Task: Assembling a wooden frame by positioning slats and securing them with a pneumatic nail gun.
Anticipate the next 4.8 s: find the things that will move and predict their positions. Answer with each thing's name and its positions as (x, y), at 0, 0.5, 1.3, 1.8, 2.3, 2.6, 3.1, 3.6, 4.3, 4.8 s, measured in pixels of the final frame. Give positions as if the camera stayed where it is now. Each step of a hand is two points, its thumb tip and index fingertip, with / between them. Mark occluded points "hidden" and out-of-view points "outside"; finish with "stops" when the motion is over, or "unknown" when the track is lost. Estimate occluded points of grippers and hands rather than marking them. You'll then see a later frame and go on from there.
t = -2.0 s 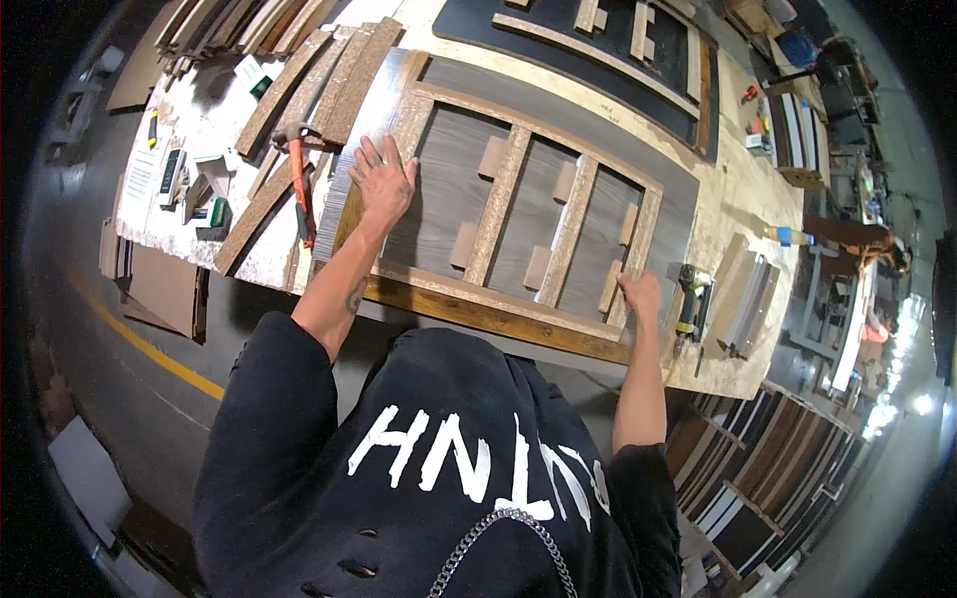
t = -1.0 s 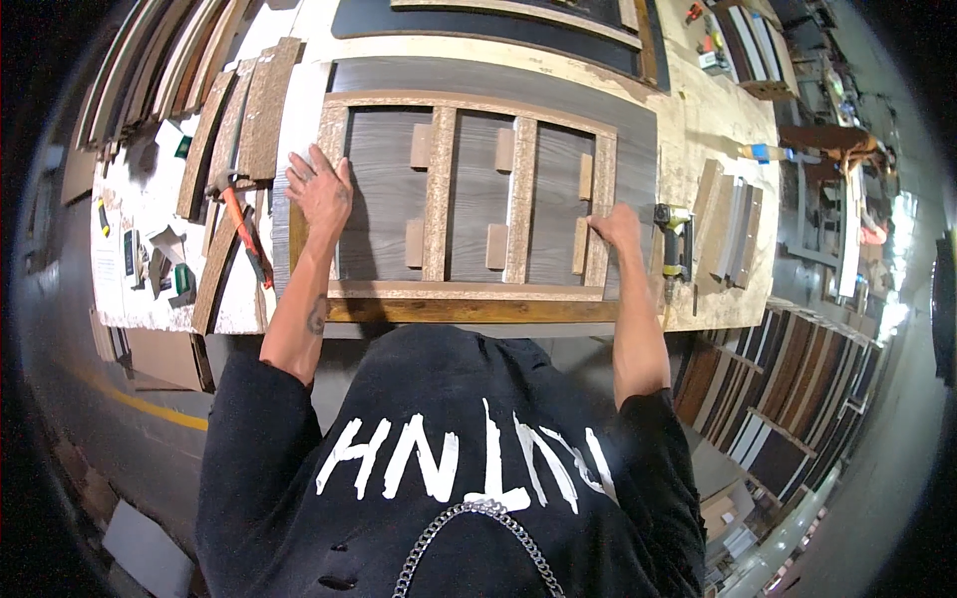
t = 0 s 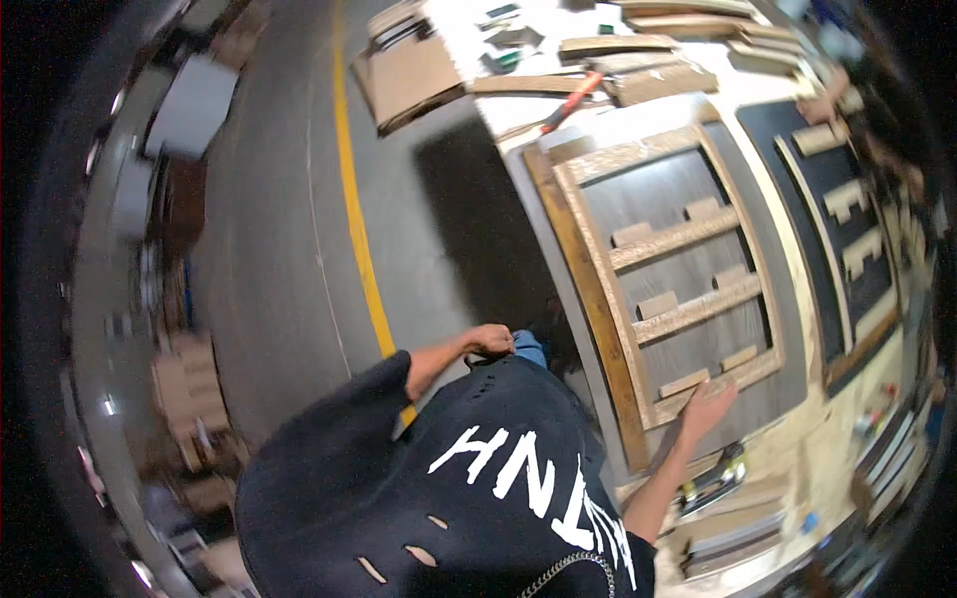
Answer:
yellow pneumatic nail gun: (700, 489) (700, 489) (700, 489) (700, 489) (700, 489) (700, 489) (700, 489) (725, 465) (822, 461) (773, 400)
left hand: (510, 353)/(499, 356) (526, 373)/(513, 365) (615, 205)/(610, 200) (671, 155)/(644, 118) (650, 143)/(641, 110) (642, 137)/(636, 106) (652, 131)/(631, 97) stops
right hand: (707, 374)/(732, 371) (710, 361)/(742, 365) (700, 372)/(733, 378) (707, 384)/(719, 400) (726, 445)/(734, 454) (716, 387)/(713, 401) (709, 366)/(716, 393) (714, 454)/(730, 469) (812, 459)/(813, 463) (769, 412)/(776, 397)

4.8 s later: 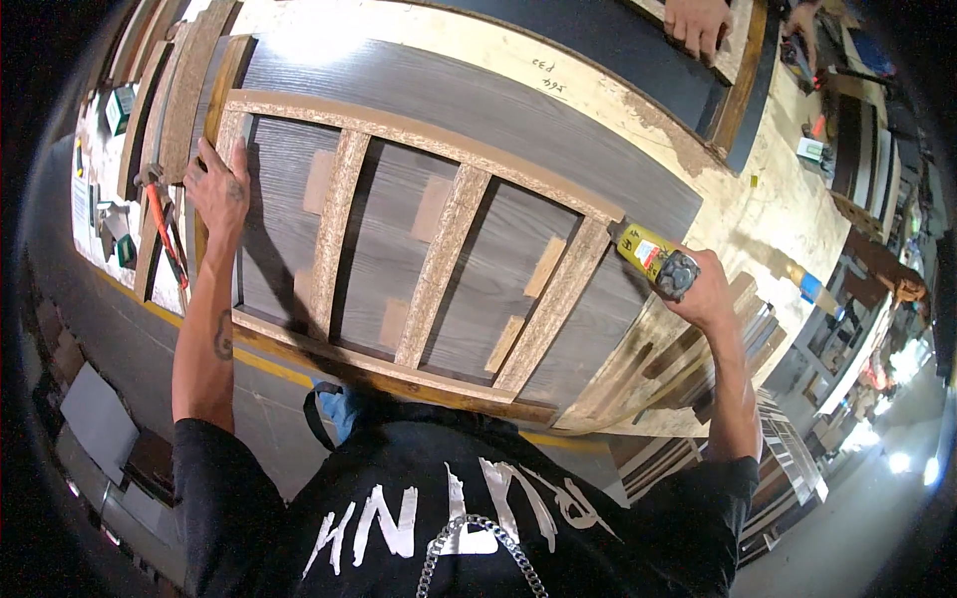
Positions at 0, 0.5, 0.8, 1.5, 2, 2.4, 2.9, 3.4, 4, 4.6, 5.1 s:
yellow pneumatic nail gun: (653, 259) (651, 256) (648, 256) (645, 256) (643, 253) (643, 252) (603, 207) (546, 188) (543, 187) (539, 184) (536, 178)
right hand: (655, 287)/(656, 253) (655, 287)/(655, 252) (644, 280)/(658, 264) (650, 287)/(651, 252) (650, 282)/(651, 249) (646, 277)/(649, 250) (597, 241)/(608, 214) (558, 219)/(570, 202) (552, 217)/(565, 196) (559, 216)/(570, 196) (551, 211)/(565, 192)

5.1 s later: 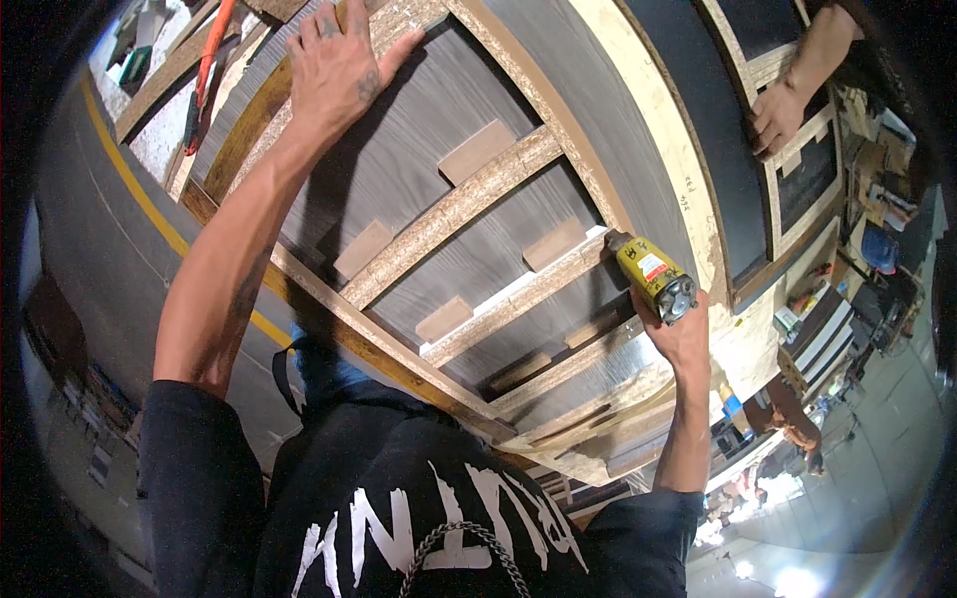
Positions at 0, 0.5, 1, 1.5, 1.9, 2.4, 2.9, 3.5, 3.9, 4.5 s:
yellow pneumatic nail gun: (650, 274) (675, 203) (622, 199) (620, 194) (625, 192) (627, 179) (615, 184) (612, 126) (520, 27) (523, 44)
left hand: (408, 41)/outside (420, 43)/outside (422, 49)/outside (423, 50)/(361, 0) (425, 52)/(363, 3) (428, 52)/(365, 1) (426, 54)/(363, 3) (438, 60)/(370, 6) (441, 73)/(373, 6) (442, 93)/(376, 15)
right hand: (634, 295)/(646, 283) (645, 230)/(650, 204) (600, 220)/(616, 211) (603, 222)/(614, 207) (598, 217)/(615, 203) (595, 204)/(609, 192) (588, 211)/(605, 196) (607, 163)/(608, 143) (486, 56)/(512, 42) (492, 78)/(517, 59)

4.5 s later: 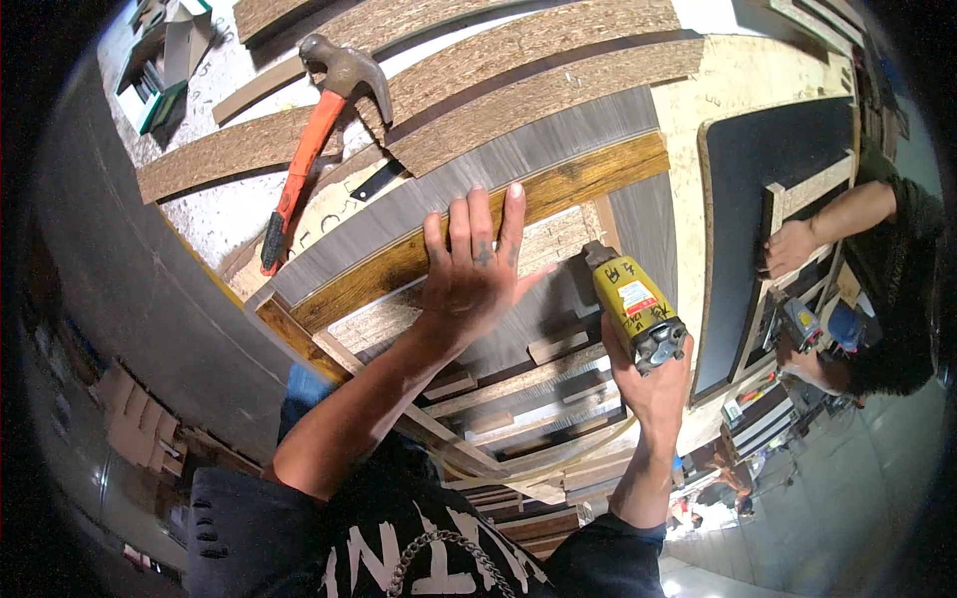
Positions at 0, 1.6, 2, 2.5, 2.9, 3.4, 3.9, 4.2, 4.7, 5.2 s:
yellow pneumatic nail gun: (634, 305) (636, 302) (638, 294) (641, 296) (637, 296) (590, 412) (419, 420) (398, 402) stops
left hand: (541, 271)/(514, 192) (538, 272)/(518, 197) (549, 272)/(518, 201) (538, 282)/(519, 200) (536, 273)/(517, 198) (477, 294)/(454, 194) (451, 302)/(476, 219) (454, 306)/(485, 235) stops
right hand: (604, 336)/(624, 311) (601, 326)/(622, 310) (613, 333)/(631, 313) (610, 327)/(634, 308) (602, 322)/(624, 304) (555, 433)/(574, 413) (419, 451)/(422, 428) (390, 433)/(399, 408) (385, 423)/(399, 401) (384, 426)/(396, 398)

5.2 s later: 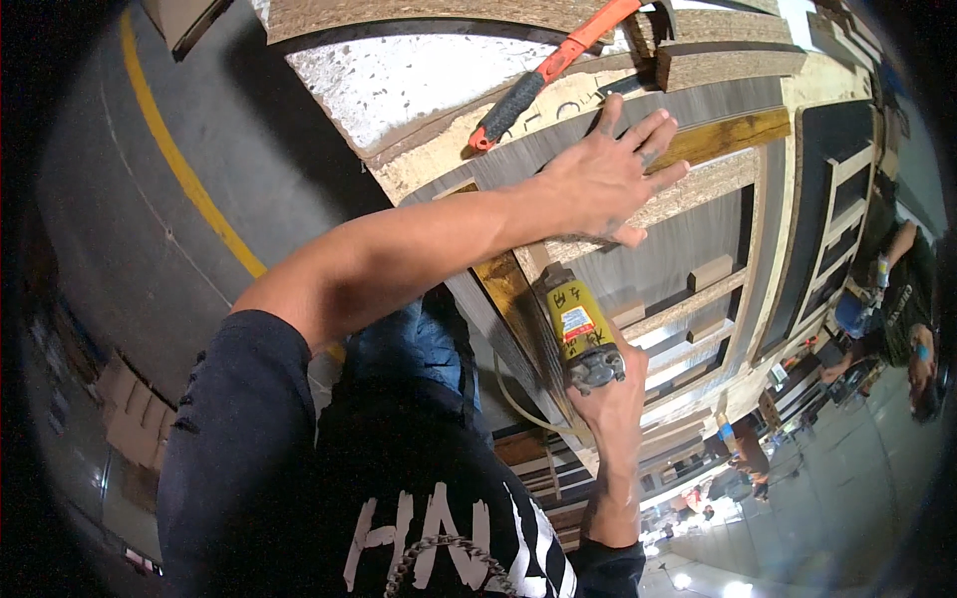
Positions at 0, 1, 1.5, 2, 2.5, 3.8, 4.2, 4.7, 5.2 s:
yellow pneumatic nail gun: (579, 326) (582, 309) (605, 376) (591, 407) (598, 393) (598, 388) (598, 382) (621, 422) (598, 425)
right hand: (566, 362)/(585, 325) (569, 353)/(586, 316) (580, 420)/(602, 379) (583, 425)/(595, 406) (586, 414)/(598, 391) (590, 410)/(597, 387) (588, 408)/(600, 386) (601, 442)/(617, 418) (592, 436)/(604, 422)

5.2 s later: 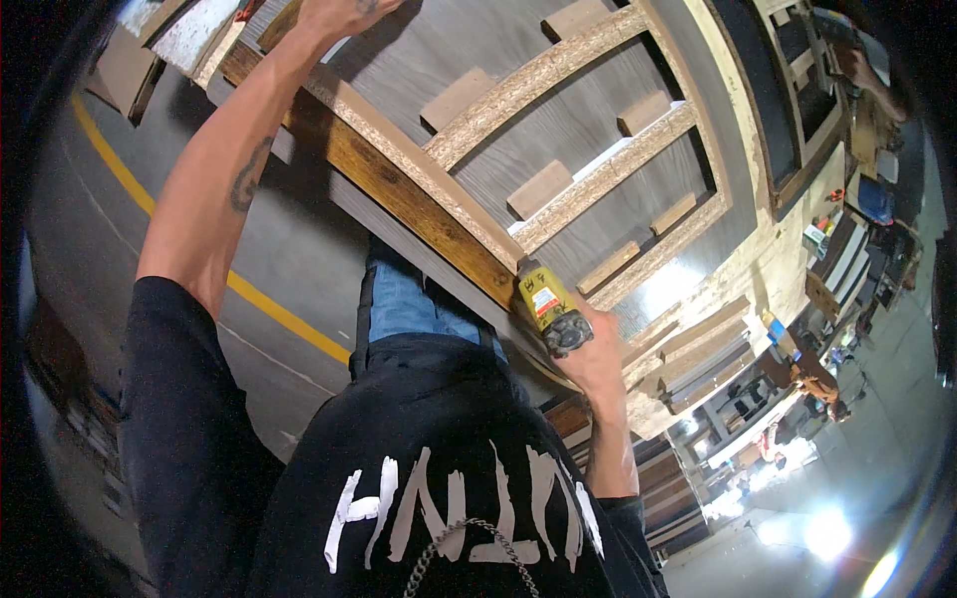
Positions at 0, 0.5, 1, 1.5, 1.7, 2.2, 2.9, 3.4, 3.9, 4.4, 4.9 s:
yellow pneumatic nail gun: (550, 306) (562, 300) (558, 298) (554, 293) (550, 291) (546, 287) (601, 335) (662, 386) (668, 298) (684, 267) (644, 359)
left hand: outside outside outside outside outside outside outside (577, 44)/outside (572, 42)/outside (554, 47)/(561, 1) (570, 51)/(578, 10)
right hand: (545, 324)/(558, 301) (550, 326)/(562, 304) (546, 320)/(561, 302) (551, 314)/(559, 299) (546, 316)/(561, 297) (547, 309)/(552, 286) (602, 370)/(605, 340) (668, 414)/(671, 381) (657, 305)/(674, 303) (650, 273)/(688, 279) (631, 382)/(632, 364)

